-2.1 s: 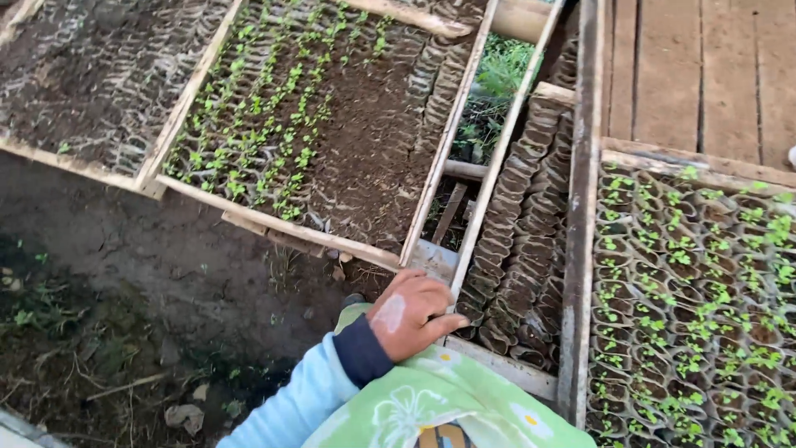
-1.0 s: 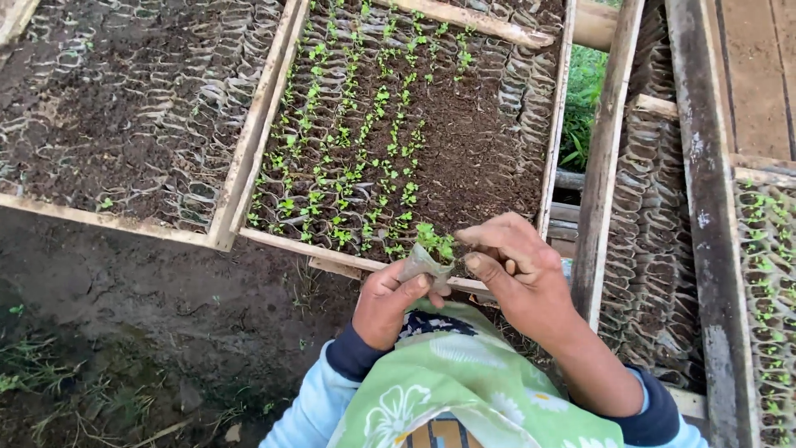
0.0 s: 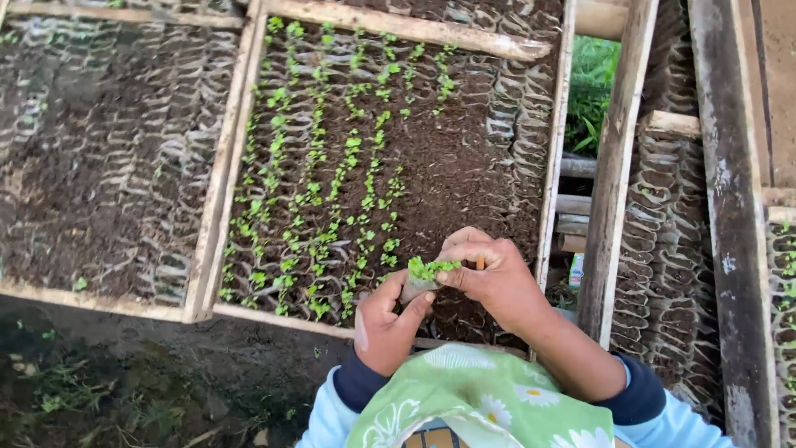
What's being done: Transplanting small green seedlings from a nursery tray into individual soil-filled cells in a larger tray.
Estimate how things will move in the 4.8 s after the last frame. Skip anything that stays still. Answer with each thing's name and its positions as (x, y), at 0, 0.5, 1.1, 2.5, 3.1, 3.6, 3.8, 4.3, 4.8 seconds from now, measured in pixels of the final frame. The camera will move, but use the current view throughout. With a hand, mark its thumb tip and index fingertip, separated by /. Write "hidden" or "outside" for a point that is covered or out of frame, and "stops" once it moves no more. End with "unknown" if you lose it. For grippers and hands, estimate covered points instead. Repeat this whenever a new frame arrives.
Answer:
small plastic bag pot of seedlings: (419, 281) (474, 286) (484, 288) stops
small wooden dibber stick: (480, 263) (516, 183) hidden (504, 191) (514, 182) (505, 190) (507, 188) (503, 191) (492, 191)
bunch of green seedlings: (444, 265) (492, 185) (459, 194) (468, 204) (466, 207) (455, 204) (456, 208) hidden hidden
left hand: (428, 293)/(426, 282) (476, 299)/(469, 276) (473, 294)/(475, 266) (469, 182)/(462, 180) (451, 192)/(452, 180) (451, 192)/(453, 180) (448, 192)/(449, 179) (444, 190)/(444, 178) (454, 194)/(457, 186)
right hand: (437, 275)/(434, 268) (495, 188)/(489, 186) (491, 185)/(488, 198) (483, 192)/(475, 190) (481, 191)/(475, 189) (473, 200)/(466, 201) (478, 196)/(469, 199) (474, 187)/(466, 188) (464, 194)/(464, 199)

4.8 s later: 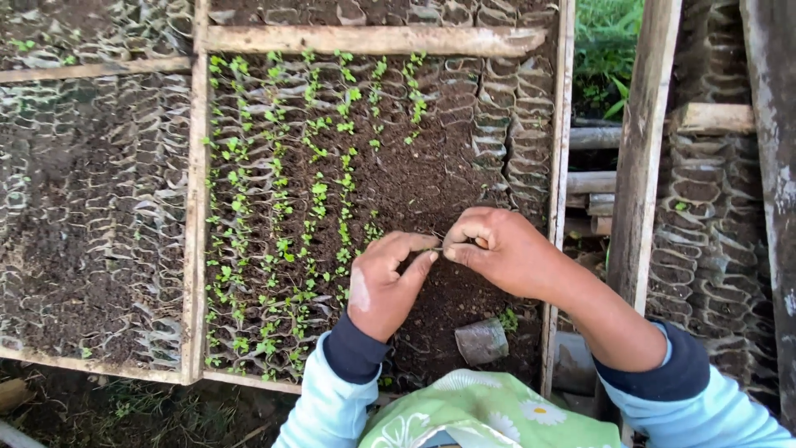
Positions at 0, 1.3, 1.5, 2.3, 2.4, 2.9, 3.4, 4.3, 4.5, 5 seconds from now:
small wooden dibber stick: (480, 243) (388, 135) (385, 139) (419, 125) (412, 133) (414, 140) (425, 137) hidden hidden (501, 226)
single green seedling: (437, 249) (350, 165) (356, 160) (377, 147) (379, 148) (374, 159) stops
left hand: (434, 252)/(436, 242) (341, 167)/(339, 166) (351, 164)/(351, 167) (370, 164)/(370, 163) (369, 164)/(369, 163) (351, 152)/(360, 143) (381, 161)/(381, 163) (411, 209)/(418, 211) (431, 235)/(441, 232) (433, 236)/(432, 238)
right hand: (446, 250)/(447, 254) (377, 142)/(379, 144) (371, 141)/(380, 149) (405, 125)/(403, 130) (399, 134)/(395, 140) (402, 140)/(403, 148) (416, 136)/(410, 127) (483, 243)/(487, 249) (487, 238)/(493, 243) (493, 234)/(492, 230)

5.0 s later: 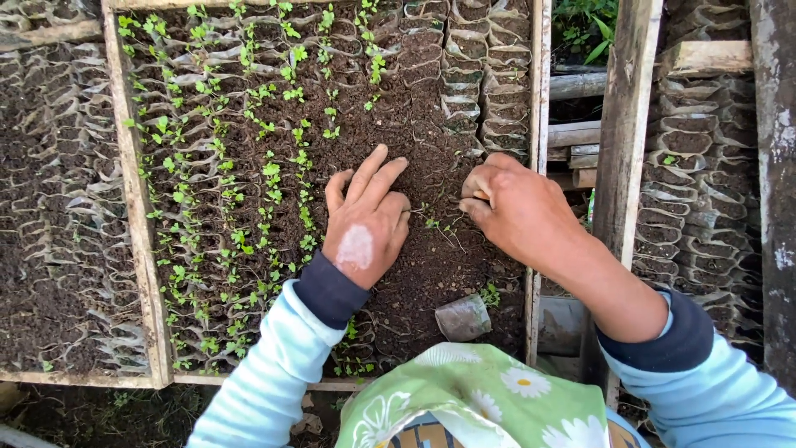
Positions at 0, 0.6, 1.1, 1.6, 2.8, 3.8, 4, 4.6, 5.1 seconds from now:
small wooden dibber stick: (479, 195) (463, 224) hidden hidden hidden (368, 127) (380, 113) (362, 117) (348, 120)
single green seedling: (419, 212) (411, 225) (400, 225) (385, 224) (312, 155) (339, 146) (340, 141) (336, 148) (332, 154)
left hand: (406, 211)/(404, 213) (409, 232)/(412, 232) (403, 237)/(395, 228) (376, 222)/(379, 226) (297, 153)/(297, 158) (338, 155)/(332, 155) (340, 154)/(332, 153) (335, 154)/(325, 155) (328, 160)/(322, 149)
right hand: (470, 205)/(469, 200) (413, 233)/(409, 220) (412, 220)/(413, 224) (397, 214)/(394, 221) (327, 147)/(329, 149) (349, 126)/(354, 140) (359, 115)/(364, 133) (330, 127)/(340, 142) (334, 118)/(345, 139)

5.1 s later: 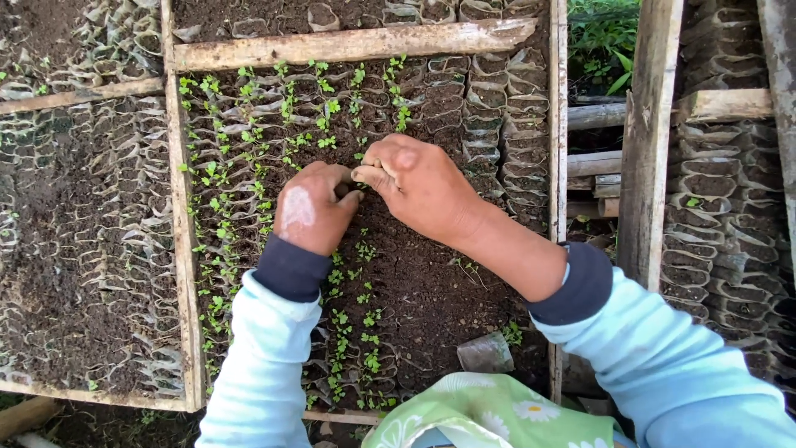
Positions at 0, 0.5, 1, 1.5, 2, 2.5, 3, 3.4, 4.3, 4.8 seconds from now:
small wooden dibber stick: (377, 164) hidden hidden hidden (486, 278) (443, 248) (382, 206) (351, 203) (379, 183) (374, 179)
single green seedling: hidden hidden hidden hidden (449, 270) (444, 283) (320, 226) (324, 223) (364, 196) (361, 194)
left hand: (356, 194)/(351, 184) (352, 248)/(352, 242) (357, 292)/(361, 290) (371, 296)/(379, 294) (439, 282)/(440, 251) (437, 280)/(437, 272) (319, 221)/(313, 222) (320, 217)/(318, 220) (364, 204)/(359, 204) (366, 203)/(358, 200)
right hand: (364, 163)/(373, 181) (471, 173)/(475, 193) (484, 238)/(493, 239) (470, 278)/(479, 277) (469, 280)/(473, 278) (461, 281)/(459, 279) (363, 218)/(362, 218) (335, 204)/(343, 213) (361, 184)/(367, 197) (360, 182)/(364, 194)

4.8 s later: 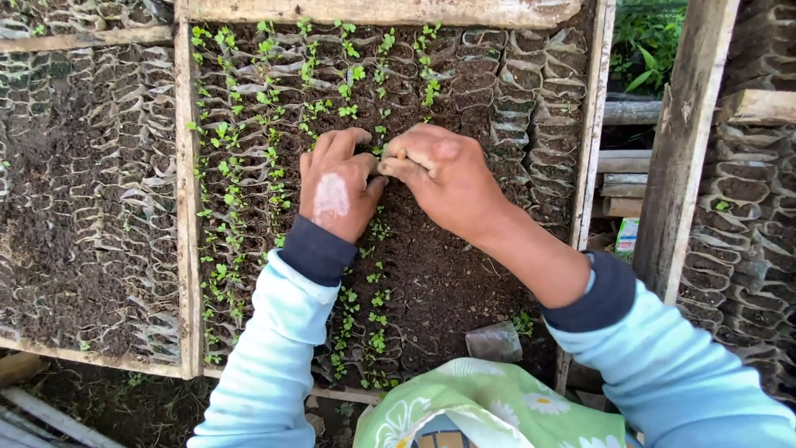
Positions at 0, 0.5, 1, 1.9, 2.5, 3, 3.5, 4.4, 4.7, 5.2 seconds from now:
small plastic bag pot of seedlings: (495, 342) (495, 342) (495, 342) (495, 342) (544, 246) hidden hidden outside outside outside
small wooden dibber stick: (400, 154) (506, 153) hidden hidden hidden hidden hidden outside outside outside
left hand: (381, 181)/(373, 178) (339, 239)/(335, 221) (311, 378)/(313, 352) outside/(262, 430) outside unknown
right hand: (385, 156)/(388, 170) (483, 157)/(474, 179) (487, 281)/(504, 284) (530, 253)/(515, 261) (576, 257)/(552, 244) unknown

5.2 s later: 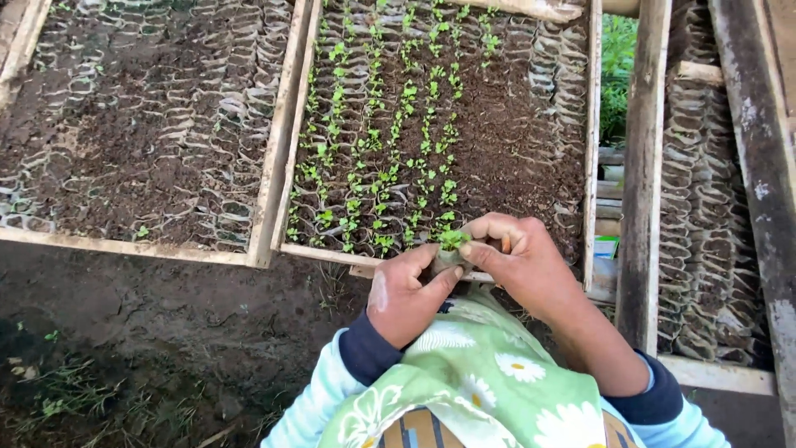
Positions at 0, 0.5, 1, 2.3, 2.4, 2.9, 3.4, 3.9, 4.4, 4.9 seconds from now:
small plastic bag pot of seedlings: (450, 255) (464, 231) (511, 221) (539, 207) stops
small wooden dibber stick: (506, 244) (526, 211) (556, 140) (569, 116) (565, 121) (568, 115) (559, 120) (570, 110) (557, 121) (563, 116)
bunch of green seedlings: hidden hidden (534, 139) (533, 117) (528, 123) (516, 123) (510, 122) (521, 111) (506, 124) (497, 138)
left hand: (461, 266)/(452, 259) (472, 241)/(466, 233) (509, 229)/(507, 217) (516, 144)/(515, 132) (522, 131)/(514, 121) (514, 126)/(513, 131) (513, 122)/(511, 127) (506, 124)/(501, 118) (513, 133)/(507, 133) (506, 142)/(500, 145)
right hand: (458, 242)/(457, 245) (483, 211)/(483, 216) (536, 141)/(534, 147) (544, 126)/(543, 130) (543, 129)/(537, 132) (540, 115)/(529, 121) (525, 122)/(525, 128) (534, 113)/(532, 120) (527, 123)/(525, 125) (540, 113)/(537, 116)

